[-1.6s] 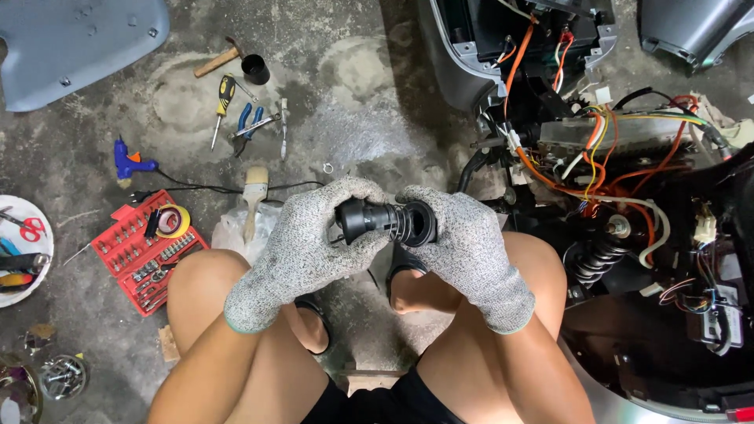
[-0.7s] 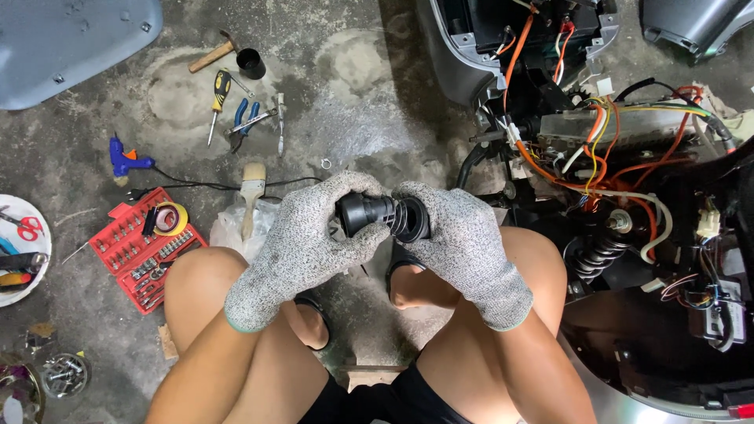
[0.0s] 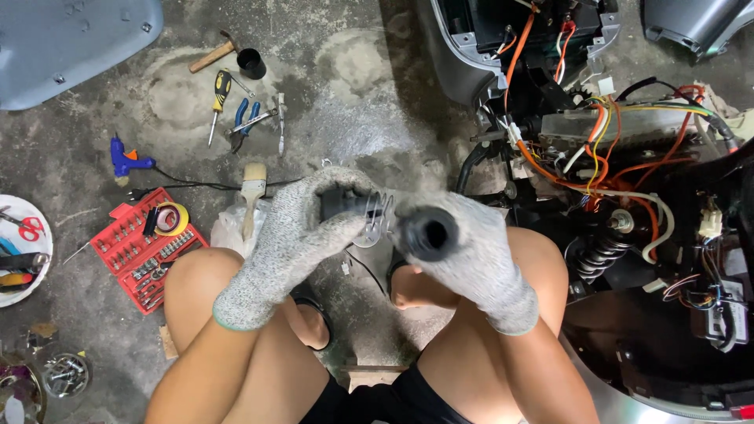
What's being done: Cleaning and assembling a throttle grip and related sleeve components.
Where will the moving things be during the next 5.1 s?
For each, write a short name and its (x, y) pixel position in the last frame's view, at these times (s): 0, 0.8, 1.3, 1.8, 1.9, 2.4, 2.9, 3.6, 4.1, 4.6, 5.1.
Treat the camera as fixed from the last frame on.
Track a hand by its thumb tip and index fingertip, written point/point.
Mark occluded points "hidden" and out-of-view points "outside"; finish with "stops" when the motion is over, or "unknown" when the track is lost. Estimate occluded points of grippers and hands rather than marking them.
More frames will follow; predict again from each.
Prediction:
black throttle housing with cable: (346, 206) (338, 200) (345, 223) (356, 234) (355, 234) (354, 232) (360, 230) (354, 221) (327, 218) (327, 226) hidden
black throttle grip sleeve: (429, 233) (440, 246) (422, 238) (415, 238) (414, 238) (412, 235) (411, 232) (409, 224) (417, 227) (407, 227) (407, 236)
metal coil spring: (375, 217) (368, 211) (385, 230) (396, 232) (395, 232) (394, 230) (397, 228) (396, 219) (402, 222) (390, 219) (396, 231)
left hand: (368, 224)/(367, 193) (359, 215)/(358, 187) (367, 246)/(358, 200) (382, 258)/(370, 208) (381, 258)/(369, 209) (379, 258)/(367, 203) (387, 253)/(372, 203) (377, 240)/(367, 200) (334, 224)/(351, 198) (343, 227)/(353, 207) (341, 244)/(402, 198)
right hand: (400, 247)/(407, 209) (404, 255)/(411, 224) (401, 249)/(402, 219) (394, 240)/(402, 229) (396, 240)/(402, 227) (398, 241)/(398, 222) (396, 239)/(397, 218) (383, 247)/(390, 199) (395, 247)/(394, 204) (382, 245)/(391, 195) (373, 273)/(386, 196)

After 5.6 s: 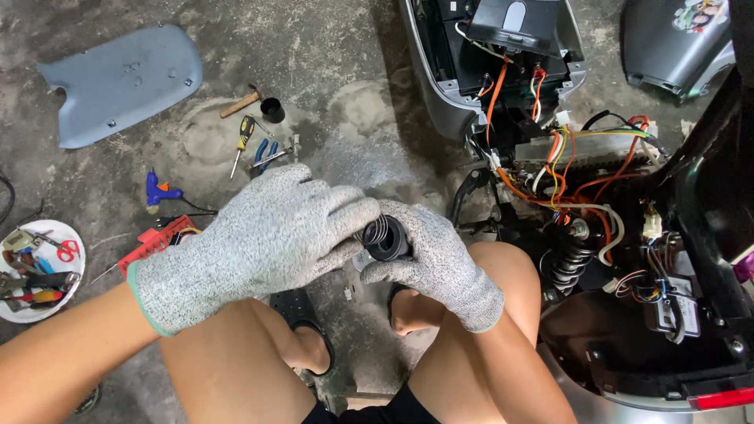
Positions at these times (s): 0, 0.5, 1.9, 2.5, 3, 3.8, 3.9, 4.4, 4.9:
black throttle housing with cable: hidden hidden hidden hidden hidden (332, 244) (329, 246) (329, 273) (337, 276)
black throttle grip sleeve: (388, 239) (395, 253) (393, 242) (390, 234) (397, 224) (388, 242) (383, 247) (387, 268) (392, 269)
metal coil spring: (375, 231) hidden (385, 240) (382, 231) (390, 222) (371, 241) (367, 245) (371, 267) (379, 269)
left hand: (356, 252)/(372, 209) (328, 250)/(381, 240) (361, 269)/(385, 217) (364, 259)/(373, 216) (368, 247)/(379, 216) (363, 262)/(363, 222) (361, 268)/(360, 226) (371, 291)/(364, 245) (377, 291)/(371, 250)
right hand: (367, 277)/(374, 207) (382, 277)/(355, 227) (380, 254)/(367, 227) (375, 252)/(376, 209) (376, 251)/(385, 197) (384, 265)/(391, 242) (382, 272)/(390, 248) (393, 298)/(400, 271) (377, 325)/(401, 286)

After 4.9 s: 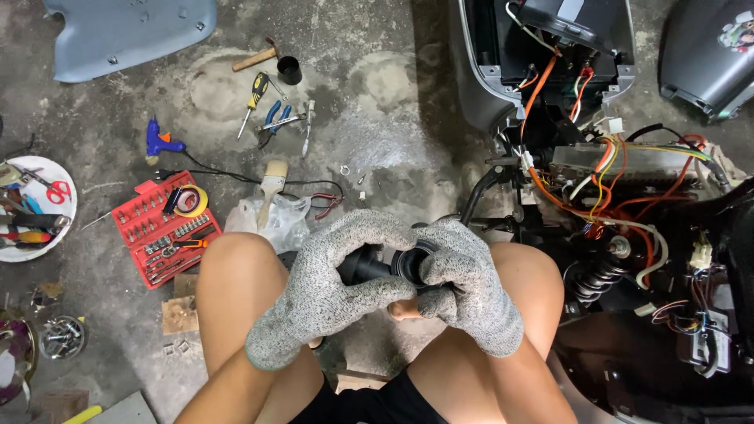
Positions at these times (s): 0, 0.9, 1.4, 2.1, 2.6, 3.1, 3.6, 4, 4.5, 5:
black throttle housing with cable: (363, 267) (362, 254) (361, 251) (363, 263) (364, 264) (359, 262) (344, 256) (335, 247) hidden hidden
black throttle grip sleeve: (417, 265) (410, 262) (410, 260) (418, 258) (418, 252) (412, 244) (406, 264) (402, 268) (403, 265) (396, 257)
metal coil spring: (406, 264) (403, 262) (403, 261) (417, 257) (414, 251) (404, 232) (386, 229) (382, 239) (378, 237) (365, 237)
left hand: (404, 289)/(403, 245) (389, 281)/(385, 236) (392, 292)/(382, 236) (405, 281)/(385, 238) (407, 275)/(383, 234) (408, 261)/(379, 241) (379, 255)/(358, 211) (369, 238)/(370, 217) (339, 271)/(362, 251) (328, 268)/(360, 239)
right hand: (395, 321)/(426, 284) (394, 305)/(409, 271) (386, 308)/(409, 266) (400, 288)/(417, 240) (407, 267)/(414, 231) (400, 269)/(413, 236) (394, 285)/(399, 242) (388, 301)/(391, 256) (393, 294)/(394, 257) (394, 296)/(398, 205)

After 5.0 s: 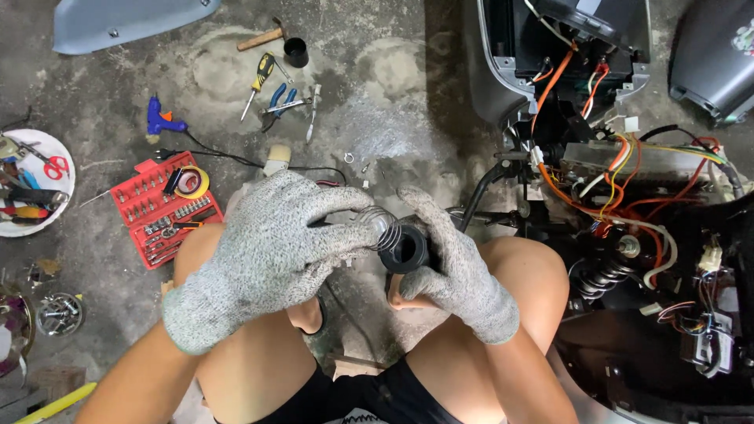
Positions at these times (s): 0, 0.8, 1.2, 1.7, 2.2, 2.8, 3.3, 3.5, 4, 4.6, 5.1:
black throttle housing with cable: hidden hidden hidden hidden hidden (356, 215) (364, 212) (364, 221) (375, 228) (389, 228) (392, 228)
black throttle grip sleeve: (405, 249) (409, 261) (411, 272) (411, 279) (407, 270) (440, 233) (441, 235) (441, 236) (440, 240) (428, 246) (424, 246)
metal coil spring: (378, 228) (391, 249) (406, 263) (404, 268) (417, 249) (433, 228) (433, 231) (434, 233) (432, 238) (419, 243) (414, 241)
left hand: (339, 259)/(374, 230) (309, 309)/(378, 260) (338, 279)/(385, 261) (313, 314)/(399, 261) (333, 293)/(398, 250) (356, 224)/(374, 180) (343, 182)/(374, 201) (335, 187)/(363, 203) (350, 213)/(373, 205) (386, 252)/(397, 203) (384, 253)/(395, 208)
right hand: (403, 288)/(409, 196) (419, 298)/(389, 210) (401, 296)/(389, 232) (422, 275)/(383, 248) (398, 306)/(391, 259) (417, 240)/(421, 210) (420, 248)/(434, 201) (418, 252)/(435, 203) (415, 256)/(434, 205) (407, 266)/(420, 216) (407, 270)/(414, 218)

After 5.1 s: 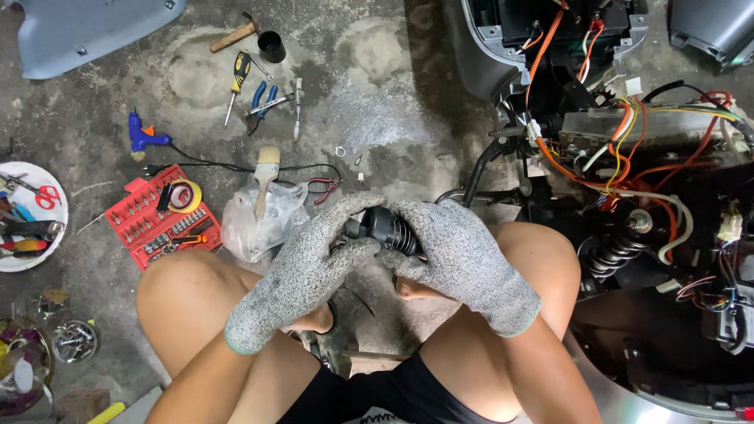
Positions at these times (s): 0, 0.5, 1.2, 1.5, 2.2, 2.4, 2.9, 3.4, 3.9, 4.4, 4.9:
black throttle housing with cable: (375, 224) (372, 220) (368, 229) (368, 221) (365, 217) (368, 209) (350, 243) (350, 240) (350, 237) (349, 246) (340, 249)
black throttle grip sleeve: (411, 237) (411, 235) (420, 232) (410, 229) (395, 226) (412, 230) (429, 243) (413, 235) (398, 214) (387, 218) (387, 223)
metal coil spring: (401, 233) (397, 229) (399, 231) (394, 227) (383, 221) (394, 221) (411, 241) (402, 240) (387, 210) (374, 212) (371, 216)
left hand: (369, 250)/(375, 202) (367, 245)/(373, 195) (368, 259)/(366, 199) (363, 248)/(366, 194) (357, 223)/(365, 189) (359, 222)/(365, 185) (337, 231)/(353, 217) (375, 268)/(384, 238) (374, 232)/(377, 210) (361, 228)/(360, 212) (347, 226)/(354, 213)
right hand: (397, 263)/(398, 208) (398, 271)/(398, 207) (404, 251)/(413, 209) (417, 241)/(406, 200) (413, 272)/(394, 193) (400, 257)/(398, 194) (406, 281)/(408, 218) (400, 293)/(392, 244) (384, 239)/(401, 170) (380, 243)/(373, 187) (372, 246)/(380, 179)

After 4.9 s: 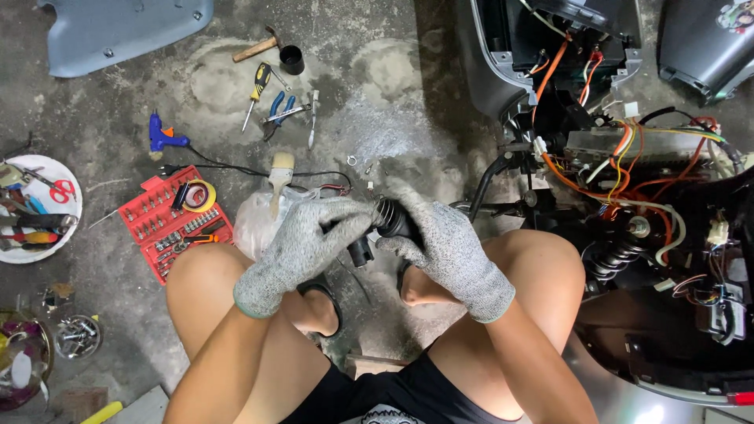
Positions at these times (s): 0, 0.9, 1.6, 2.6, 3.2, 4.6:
black throttle housing with cable: (356, 245) (331, 196) (358, 216) (345, 180) (352, 201) (366, 204)
black throttle grip sleeve: (401, 223) (415, 233) (428, 249) (425, 211) stops
metal coil spring: (386, 216) (397, 228) (413, 237) (408, 206) stops
left hand: (364, 223)/(370, 212) (313, 192)/(331, 170) (333, 207)/(357, 199) (342, 215)/(347, 178) (327, 226)/(331, 203) (344, 232)/(344, 207)
right hand: (385, 244)/(396, 181) (405, 254)/(394, 216) (428, 258)/(411, 214) (424, 241)/(393, 200) (432, 242)/(391, 224) (431, 252)/(390, 221)

